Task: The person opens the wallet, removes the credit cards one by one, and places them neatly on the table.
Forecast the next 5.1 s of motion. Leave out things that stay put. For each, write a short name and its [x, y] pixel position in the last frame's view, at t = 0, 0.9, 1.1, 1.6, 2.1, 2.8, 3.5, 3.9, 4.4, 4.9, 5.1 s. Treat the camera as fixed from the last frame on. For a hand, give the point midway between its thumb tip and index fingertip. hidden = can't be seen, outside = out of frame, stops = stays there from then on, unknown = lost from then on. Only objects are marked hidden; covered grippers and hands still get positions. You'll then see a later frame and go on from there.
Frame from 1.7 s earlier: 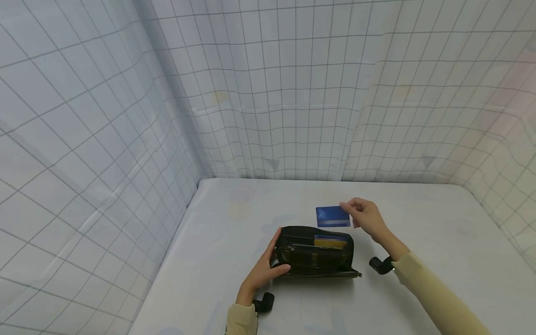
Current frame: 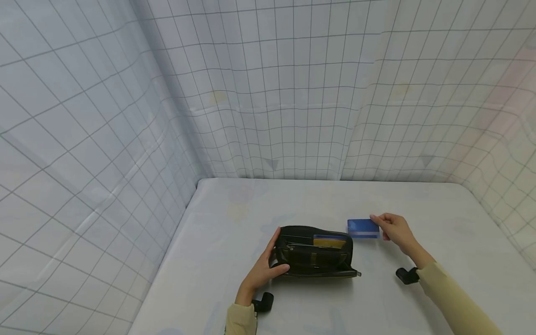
right hand: [365, 222] [369, 227] [369, 227] [369, 226] [369, 228] [369, 228] [370, 229] [371, 230] [362, 226] [336, 229] [332, 234]

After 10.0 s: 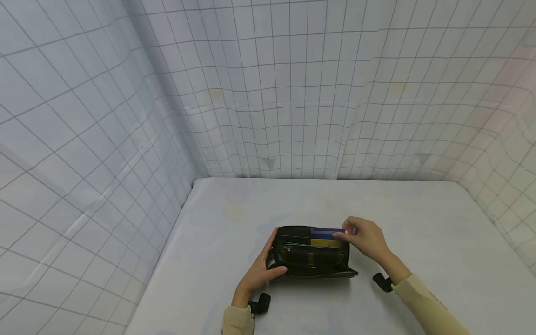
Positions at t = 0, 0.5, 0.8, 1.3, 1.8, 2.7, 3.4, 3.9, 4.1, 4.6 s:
blue credit card: [327, 234] [328, 234] [328, 234] [329, 233] [330, 230] [336, 223] [350, 216] [362, 214] [366, 215] [378, 219]
right hand: [330, 235] [329, 234] [329, 234] [330, 234] [332, 232] [340, 224] [354, 216] [367, 215] [371, 215] [382, 219]

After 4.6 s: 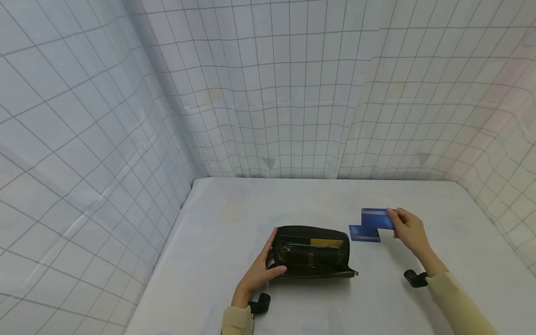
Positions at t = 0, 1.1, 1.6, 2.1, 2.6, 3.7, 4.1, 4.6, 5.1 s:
blue credit card: [378, 219] [395, 230] [397, 232] [398, 233] [397, 233] [399, 235] stops
right hand: [381, 219] [397, 225] [398, 226] [399, 228] [399, 229] [401, 231] [401, 234] stops

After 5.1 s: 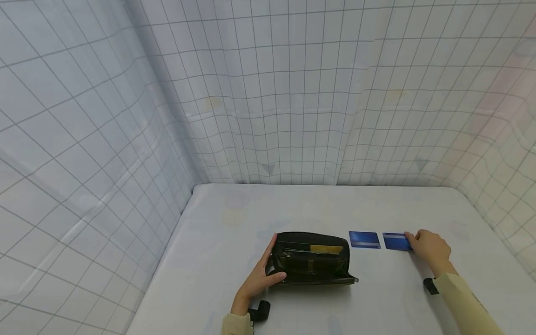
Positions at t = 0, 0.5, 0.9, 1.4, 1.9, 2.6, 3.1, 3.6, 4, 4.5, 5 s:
right hand: [403, 241] [404, 241] [403, 241] [369, 222] [322, 223] [299, 244] stops

